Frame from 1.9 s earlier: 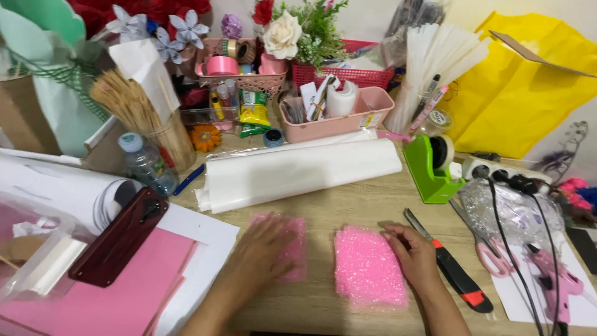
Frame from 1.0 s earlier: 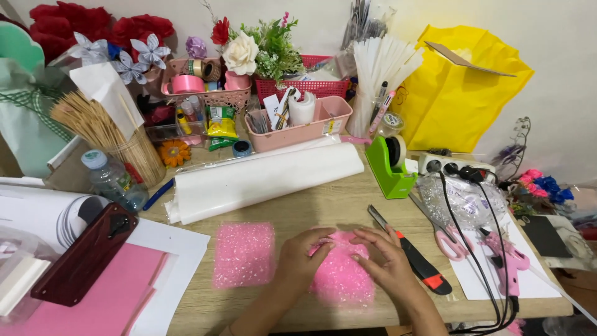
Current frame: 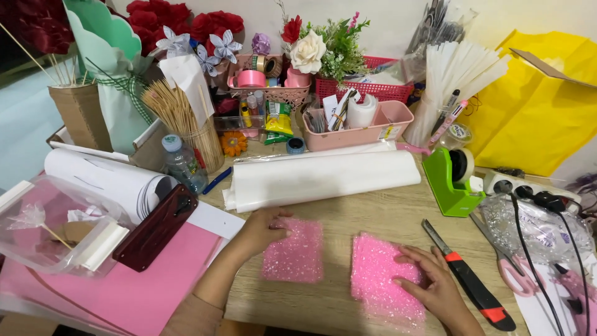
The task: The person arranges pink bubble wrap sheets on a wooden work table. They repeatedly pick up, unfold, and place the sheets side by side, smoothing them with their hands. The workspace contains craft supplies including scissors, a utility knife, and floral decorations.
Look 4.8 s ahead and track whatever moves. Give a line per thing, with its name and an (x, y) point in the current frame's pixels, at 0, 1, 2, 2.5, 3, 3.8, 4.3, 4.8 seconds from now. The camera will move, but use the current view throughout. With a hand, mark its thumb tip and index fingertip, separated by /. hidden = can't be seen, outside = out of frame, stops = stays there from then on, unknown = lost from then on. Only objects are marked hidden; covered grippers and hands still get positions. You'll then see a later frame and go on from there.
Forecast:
pink bubble wrap sheet: hidden hidden (386, 274) (390, 272) (391, 290) (294, 248) (295, 246) (285, 250)
left hand: (290, 233)/(293, 215) (373, 276)/(370, 259) (376, 260)/(376, 247) (372, 257)/(374, 255) (372, 275)/(380, 272) (284, 223)/(288, 220) (319, 265)/(314, 229) (355, 265)/(352, 244)
right hand: (396, 283)/(400, 249) (396, 273)/(403, 244) (402, 277)/(416, 253) (397, 298)/(402, 258) (427, 275)/(392, 277) (423, 271)/(393, 273) (417, 273)/(391, 271) (389, 279)/(396, 254)

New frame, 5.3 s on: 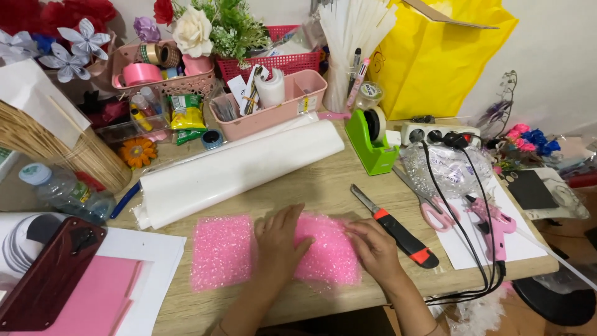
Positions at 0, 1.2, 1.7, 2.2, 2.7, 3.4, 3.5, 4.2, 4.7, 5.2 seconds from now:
pink bubble wrap sheet: hidden (327, 249) (323, 260) (217, 234) (224, 246) (227, 248) (227, 247) (225, 247) stops
pink bubble wrap sheet: hidden hidden hidden hidden hidden hidden hidden hidden (320, 246) (288, 239)
left hand: (314, 239)/(301, 204) (315, 254)/(314, 251) (295, 274)/(298, 269) (189, 222)/(182, 207) (219, 254)/(229, 211) (211, 259)/(188, 242) (208, 261)/(188, 240) (219, 260)/(189, 235) (311, 256)/(313, 231) (261, 285)/(229, 250)
right hand: (350, 237)/(346, 226) (360, 228)/(338, 228) (353, 229)/(334, 228) (341, 244)/(335, 231) (345, 238)/(336, 227) (345, 239)/(336, 229) (345, 239)/(336, 229) (341, 236)/(337, 225) (348, 245)/(343, 233) (315, 229)/(304, 210)

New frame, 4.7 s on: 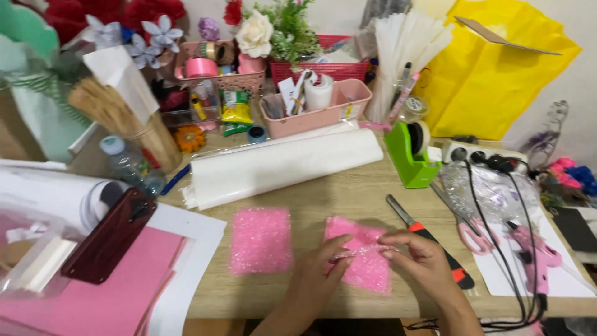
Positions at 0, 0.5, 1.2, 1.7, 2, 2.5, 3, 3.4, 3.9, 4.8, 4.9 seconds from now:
stack of pink bubble wrap sheets: (359, 257) (359, 257) (359, 257) (359, 257) (359, 257) (358, 252) (363, 253) (367, 253) (372, 259) stops
pink bubble wrap sheet: (360, 251) (330, 240) (262, 237) (264, 237) (261, 241) stops
left hand: (351, 260)/(354, 236) (295, 281)/(268, 243) (284, 278)/(253, 237) (259, 259)/(260, 244) (273, 268)/(261, 241) (334, 269)/(332, 250) (347, 266)/(335, 235) (348, 268)/(337, 232) (352, 244)/(351, 235) (347, 242)/(348, 234) (348, 250)/(346, 234)
right hand: (385, 255)/(381, 242) (355, 234)/(346, 215) (272, 223)/(269, 209) (292, 244)/(281, 222) (303, 228)/(300, 198) (374, 244)/(378, 231) (371, 253)/(378, 239) (370, 251)/(373, 245) (377, 257)/(381, 228) (381, 251)/(381, 228) (382, 252)/(382, 228)

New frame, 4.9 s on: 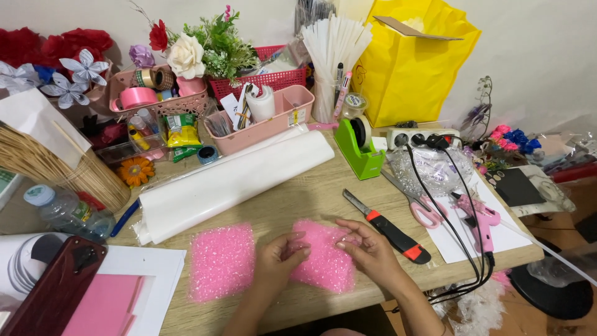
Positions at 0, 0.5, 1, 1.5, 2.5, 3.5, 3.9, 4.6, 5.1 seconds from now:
stack of pink bubble wrap sheets: (323, 259) (323, 259) (323, 259) (312, 252) (306, 261) (306, 261) (306, 261) (309, 252) (316, 248)
pink bubble wrap sheet: (323, 251) (323, 250) (326, 262) (308, 332) (252, 257) (230, 253) (231, 255) (223, 263) (223, 263)
left hand: (308, 252)/(305, 236) (308, 255)/(306, 238) (307, 266)/(310, 262) (299, 333)/(312, 324) (223, 273)/(201, 246) (238, 288)/(235, 270) (224, 278)/(222, 276) (275, 266)/(274, 255) (313, 280)/(307, 270)
right hand: (339, 247)/(336, 224) (340, 254)/(335, 224) (334, 274)/(332, 224) (337, 300)/(324, 260) (276, 249)/(263, 224) (214, 227)/(194, 209) (215, 233)/(195, 224) (320, 274)/(309, 257) (335, 262)/(337, 233)

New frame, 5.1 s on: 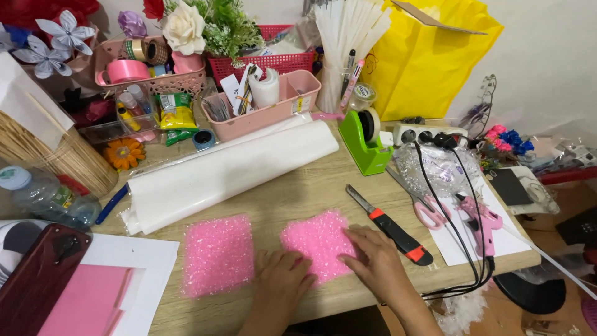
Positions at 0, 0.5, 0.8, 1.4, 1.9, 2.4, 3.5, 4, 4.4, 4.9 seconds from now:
stack of pink bubble wrap sheets: (319, 245) (321, 249) (322, 249) (330, 253) (320, 251) (320, 251) (294, 262) (321, 251) (314, 252) (319, 250)
pink bubble wrap sheet: hidden hidden (320, 252) (327, 248) (323, 233) (275, 253) (220, 255) stops
left hand: (314, 277)/(309, 267) (308, 262)/(314, 253) (315, 262)/(317, 251) (309, 232)/(313, 222) (345, 268)/(352, 260) (257, 256)/(241, 224) (205, 272)/(177, 246) (207, 284)/(195, 262) (329, 302)/(328, 286) (328, 282)/(325, 259)
right hand: (339, 260)/(342, 230) (354, 250)/(355, 234) (327, 284)/(324, 270) (332, 280)/(327, 262) (337, 249)/(333, 221) (297, 246)/(287, 236) (294, 247)/(300, 213) (342, 253)/(353, 230) (346, 247)/(344, 240) (347, 243)/(343, 228)

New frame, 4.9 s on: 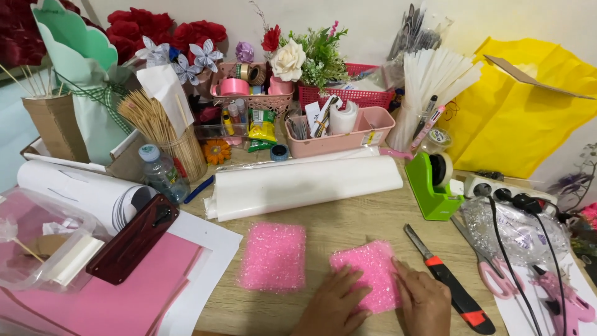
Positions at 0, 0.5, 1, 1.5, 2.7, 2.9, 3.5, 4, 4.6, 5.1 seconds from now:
stack of pink bubble wrap sheets: (368, 275) (369, 277) (365, 277) (359, 280) (357, 286) stops
pink bubble wrap sheet: hidden hidden (375, 271) (369, 268) (355, 276) (345, 277) (320, 264) (273, 252) (273, 255) (277, 257)
left hand: (369, 311)/(369, 288) (368, 312)/(361, 268) (371, 318)/(364, 273) (370, 317)/(365, 278) (313, 267)/(327, 254) (329, 288)/(319, 258) (300, 282)/(297, 268) (254, 281)/(248, 265) (261, 282)/(246, 256) (264, 282)/(262, 268)
right hand: (394, 279)/(394, 262) (404, 278)/(408, 270) (403, 276)/(401, 274) (387, 277)/(386, 280) (390, 272)/(387, 271) (367, 262)/(366, 260) (340, 245)/(335, 234) (295, 229)/(292, 221) (283, 233)/(279, 216) (314, 246)/(316, 225)

